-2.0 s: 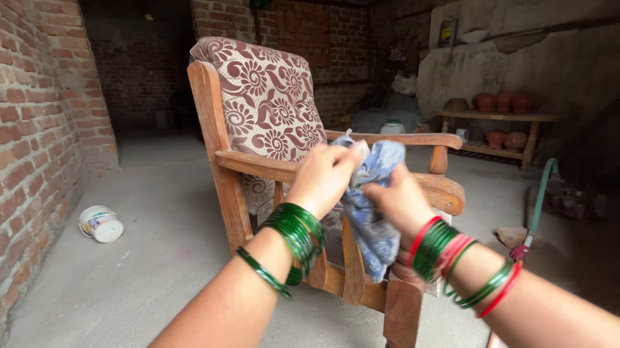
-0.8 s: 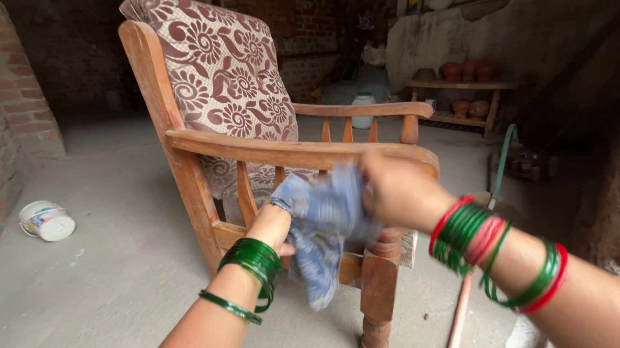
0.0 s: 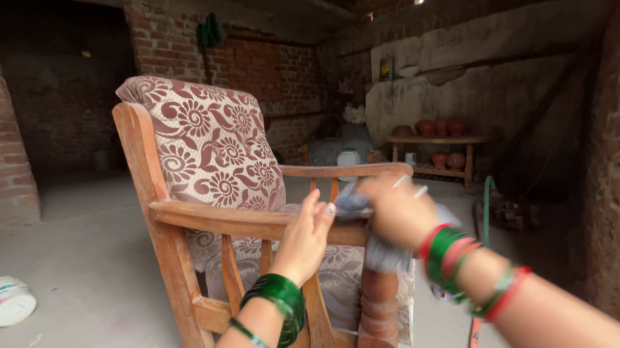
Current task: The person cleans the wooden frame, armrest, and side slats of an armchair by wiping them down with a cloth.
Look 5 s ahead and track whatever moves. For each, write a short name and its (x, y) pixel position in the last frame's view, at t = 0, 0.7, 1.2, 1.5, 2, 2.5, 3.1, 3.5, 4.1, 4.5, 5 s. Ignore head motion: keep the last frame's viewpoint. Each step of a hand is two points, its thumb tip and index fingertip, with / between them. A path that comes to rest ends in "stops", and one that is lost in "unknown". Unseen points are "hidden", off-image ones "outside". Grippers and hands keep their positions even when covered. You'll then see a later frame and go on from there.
blue patterned cloth: (387, 227) (358, 222) (405, 251) (421, 253) (377, 234) (397, 229) (135, 101) (89, 118) (126, 116) (147, 117) (137, 133)
left hand: (325, 209)/(314, 192) (296, 228)/(287, 215) (299, 228)/(289, 220) (303, 231)/(287, 219) (303, 234)/(291, 227) (296, 227)/(287, 215) (169, 141)/(113, 79) (62, 125)/(70, 91) (146, 142)/(148, 127) (131, 110)/(130, 104) (137, 151)/(144, 128)
right hand: (379, 209)/(358, 193) (302, 212)/(316, 222) (387, 224)/(380, 213) (411, 233)/(414, 226) (346, 257)/(341, 220) (412, 242)/(401, 231) (134, 103)/(133, 79) (116, 111)/(123, 89) (146, 127)/(158, 112) (155, 126)/(171, 124) (161, 116)/(161, 125)

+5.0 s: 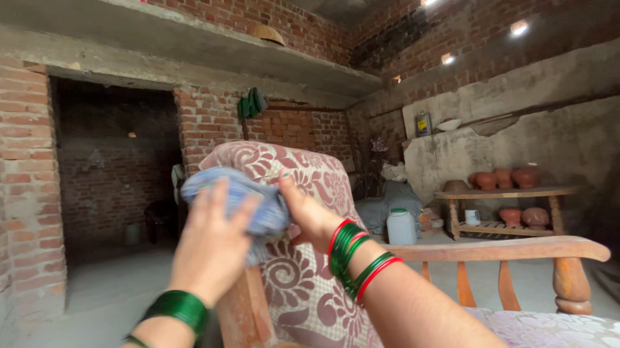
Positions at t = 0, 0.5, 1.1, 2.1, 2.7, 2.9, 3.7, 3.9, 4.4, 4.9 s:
blue patterned cloth: (242, 205) (232, 181) (219, 340) (234, 211) (332, 278) (510, 232) outside outside outside outside
left hand: (240, 236)/(254, 197) (240, 191)/(228, 171) (199, 333)/(180, 303) (222, 239)/(206, 194) (305, 284)/(297, 237) (555, 213)/(513, 181) outside outside outside outside
right hand: (283, 174)/(267, 189) (282, 187)/(278, 184) (281, 254)/(283, 244) (281, 303)/(289, 279) (326, 333)/(340, 240) (486, 227)/(495, 211) outside outside outside outside

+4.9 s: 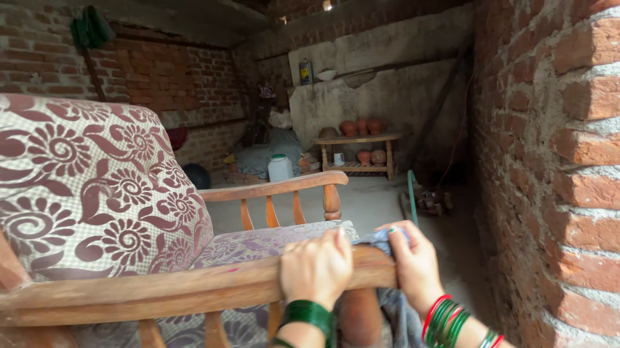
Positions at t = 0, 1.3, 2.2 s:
blue patterned cloth: (389, 266) outside hidden
left hand: (339, 229)/(332, 246) (522, 243)/(512, 230) (472, 294)/(455, 275)
right hand: (391, 229)/(378, 231) outside (489, 272)/(481, 268)

